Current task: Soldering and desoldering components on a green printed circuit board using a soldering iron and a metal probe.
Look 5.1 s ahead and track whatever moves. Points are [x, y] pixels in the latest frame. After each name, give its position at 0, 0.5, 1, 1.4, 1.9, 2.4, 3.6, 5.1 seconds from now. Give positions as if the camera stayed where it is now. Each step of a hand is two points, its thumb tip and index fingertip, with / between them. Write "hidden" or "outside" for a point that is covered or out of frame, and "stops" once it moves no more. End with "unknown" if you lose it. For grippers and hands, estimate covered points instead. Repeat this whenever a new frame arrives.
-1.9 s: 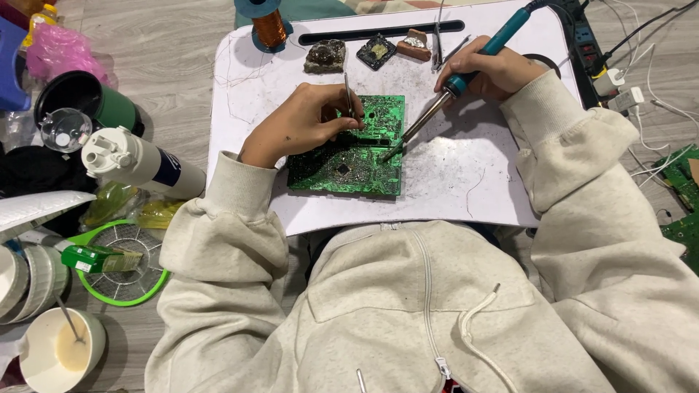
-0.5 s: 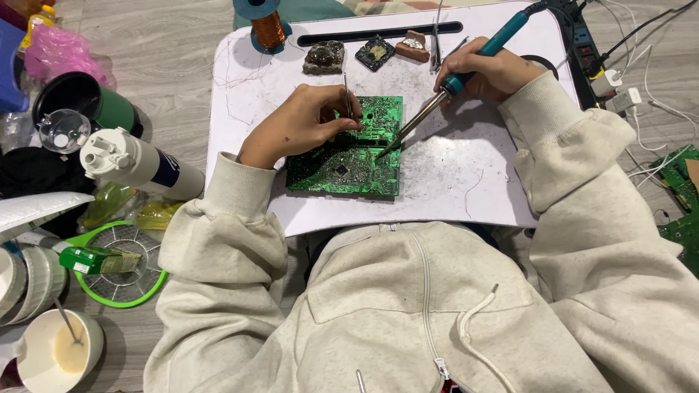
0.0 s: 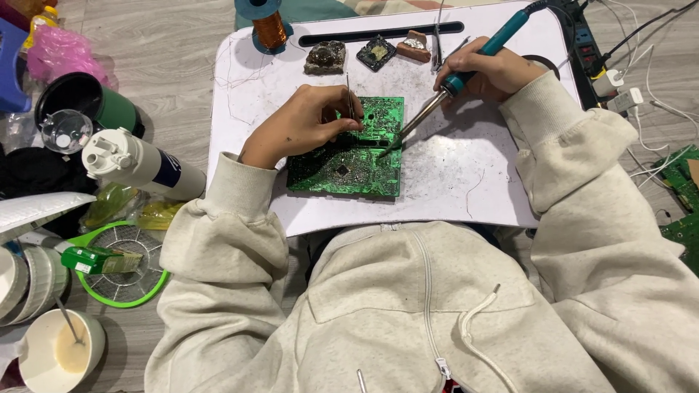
green printed circuit board: [347, 146] [347, 146] [344, 147] [350, 148] [352, 152] [353, 152] [353, 150] [368, 142]
teal-handled soldering iron: [457, 81] [456, 82] [461, 76] [471, 59] [468, 67] [464, 70] [468, 69] [462, 74]
metal tweezers: [352, 100] [352, 101] [348, 102] [348, 99] [353, 101] [353, 101] [354, 97] [362, 112]
left hand: [355, 128]/[358, 119] [356, 128]/[357, 119] [353, 131]/[351, 122] [355, 121]/[352, 113] [356, 122]/[358, 112] [357, 129]/[357, 118] [359, 126]/[355, 115] [362, 131]/[371, 125]
right hand: [451, 66]/[438, 81] [453, 68]/[436, 82] [462, 66]/[442, 83] [452, 93]/[442, 83] [446, 90]/[442, 90] [450, 88]/[445, 88] [447, 74]/[443, 88] [449, 72]/[442, 81]

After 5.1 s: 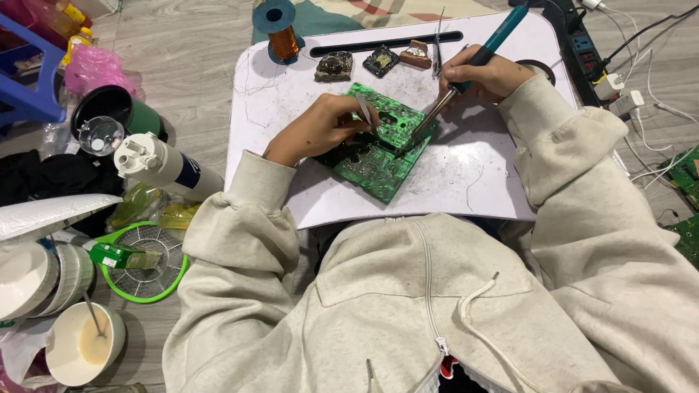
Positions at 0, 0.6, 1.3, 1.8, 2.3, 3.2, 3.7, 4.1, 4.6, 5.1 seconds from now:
right hand: [449, 79]/[443, 87] [447, 84]/[442, 94] [446, 90]/[439, 98] [446, 90]/[438, 97] [443, 88]/[437, 96] [444, 91]/[436, 99] [440, 87]/[434, 96] [439, 85]/[434, 95] [441, 88]/[433, 95] [442, 92]/[434, 100]

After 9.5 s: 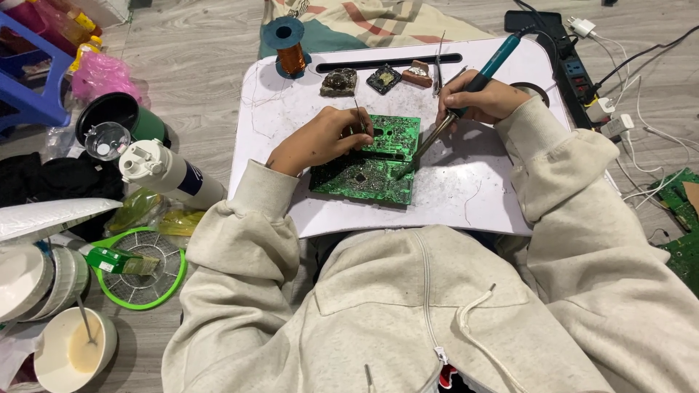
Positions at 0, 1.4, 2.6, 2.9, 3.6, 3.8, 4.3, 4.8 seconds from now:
green printed circuit board: [366, 159] [358, 164] [391, 146] stops
teal-handled soldering iron: [458, 107] [439, 113] [465, 106] stops
metal tweezers: [360, 122] [356, 123] [343, 164] [347, 167] stops
left hand: [369, 143]/[370, 138] [363, 143]/[360, 137] [354, 165]/[353, 160] [358, 170]/[359, 162] [359, 172]/[358, 166] stops
right hand: [448, 106]/[442, 112] [430, 102]/[460, 114] [562, 223]/[580, 207] [571, 227]/[588, 212] [566, 224]/[588, 212] [572, 224]/[589, 212] [573, 223]/[586, 215] [570, 224]/[585, 217]

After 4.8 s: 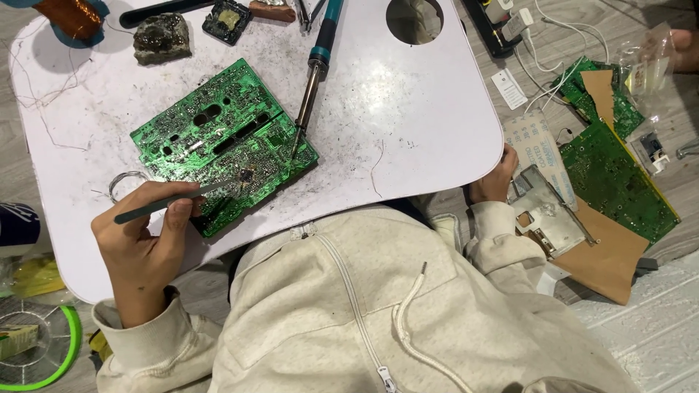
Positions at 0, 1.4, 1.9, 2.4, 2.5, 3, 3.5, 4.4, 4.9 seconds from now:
metal tweezers: [170, 200] [172, 201] [172, 202] [168, 202] [166, 202] [158, 207] [156, 206] [159, 203] [152, 200]
left hand: [196, 197]/[191, 187] [194, 196]/[190, 188] [196, 199]/[190, 189] [192, 195]/[188, 188] [193, 197]/[186, 186] [181, 200]/[178, 192] [180, 198]/[178, 190] stops
right hand: [474, 152]/[487, 140] [487, 153]/[488, 148] [487, 154]/[489, 149] [473, 158]/[490, 147] [471, 159]/[491, 145] [467, 166]/[491, 141] [466, 166]/[491, 140] [469, 151]/[491, 132] [476, 132]/[488, 128]

